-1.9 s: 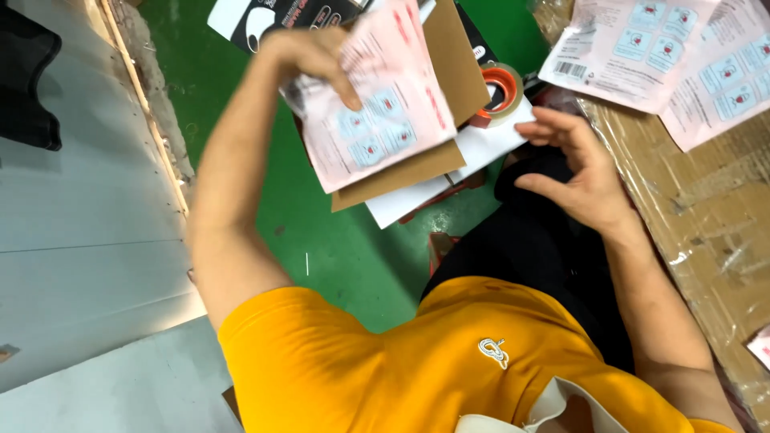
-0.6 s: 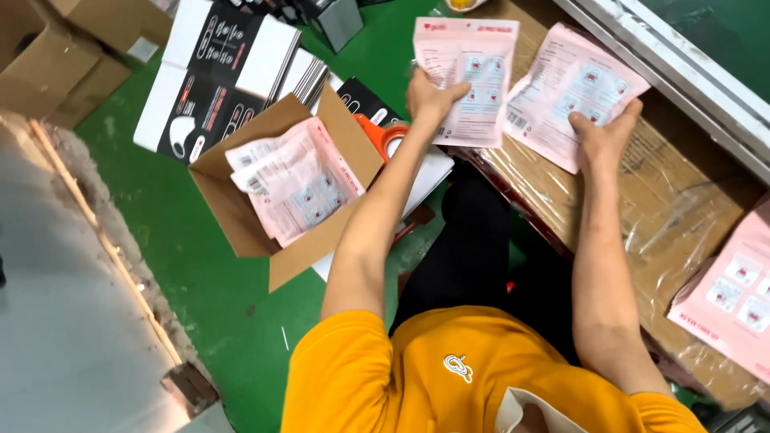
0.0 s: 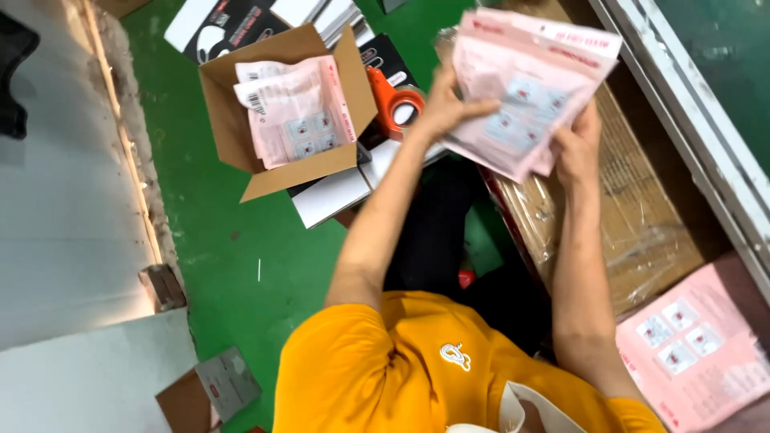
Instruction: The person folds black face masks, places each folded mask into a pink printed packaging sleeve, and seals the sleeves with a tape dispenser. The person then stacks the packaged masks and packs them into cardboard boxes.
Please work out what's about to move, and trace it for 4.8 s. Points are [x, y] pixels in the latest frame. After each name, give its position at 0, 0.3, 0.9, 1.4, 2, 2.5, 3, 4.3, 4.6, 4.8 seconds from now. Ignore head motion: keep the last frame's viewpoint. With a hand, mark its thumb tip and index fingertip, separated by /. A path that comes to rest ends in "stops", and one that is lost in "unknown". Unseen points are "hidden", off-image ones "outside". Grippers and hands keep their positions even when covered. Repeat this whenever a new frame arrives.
pink mask packet: [515, 106] [542, 181] [339, 152] [273, 165] [297, 144] [278, 144] hidden hidden hidden hidden
pink mask packet: [551, 66] [539, 144] [312, 160] [231, 169] hidden hidden hidden hidden hidden hidden
black printed cardboard box: [289, 114] [289, 114] [289, 114] [289, 114] [234, 155] [211, 148] [218, 145] [222, 141] [236, 138] [223, 136]
left hand: [495, 107]/[488, 78] [515, 192]/[507, 152] [250, 243]/[237, 243] [179, 198]/[153, 175] [267, 171]/[245, 120] [272, 172]/[264, 129] [277, 173]/[217, 111] [263, 167]/[239, 158] [267, 162]/[235, 153] [253, 155]/[206, 141]
right hand: [546, 117]/[565, 85] [532, 206]/[557, 169] [359, 154]/[353, 125] [270, 184]/[239, 172] [270, 176]/[263, 142] [289, 73]/[276, 58] [277, 168]/[238, 125] [248, 122]/[239, 114] [259, 104]/[268, 68] [272, 156]/[265, 123]

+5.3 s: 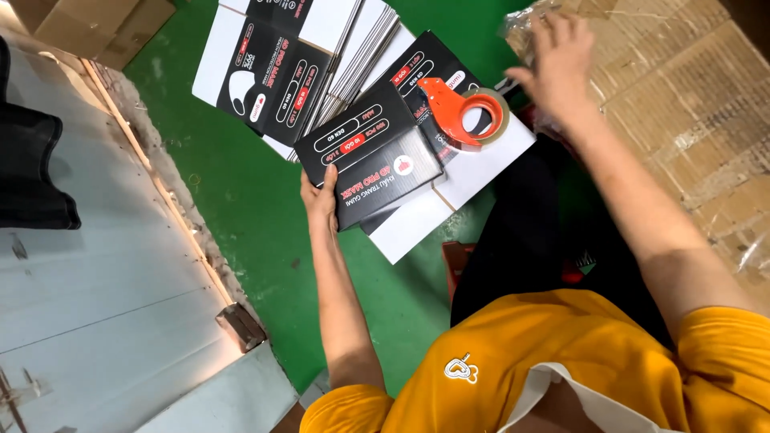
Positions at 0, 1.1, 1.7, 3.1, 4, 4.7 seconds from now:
black printed cardboard box: [368, 156] [381, 152] [406, 175] [410, 193] [404, 198] [410, 197]
orange tape dispenser: [463, 114] [469, 112] [508, 141] [425, 207] [421, 205] [417, 209]
left hand: [334, 168]/[315, 159] [340, 155]/[323, 142] [373, 152]/[360, 122] [380, 123]/[378, 111] [401, 134]/[399, 139] [397, 138]/[388, 138]
right hand: [515, 73]/[536, 22] [484, 111]/[488, 96] [528, 152]/[533, 134] [467, 210]/[457, 191] stops

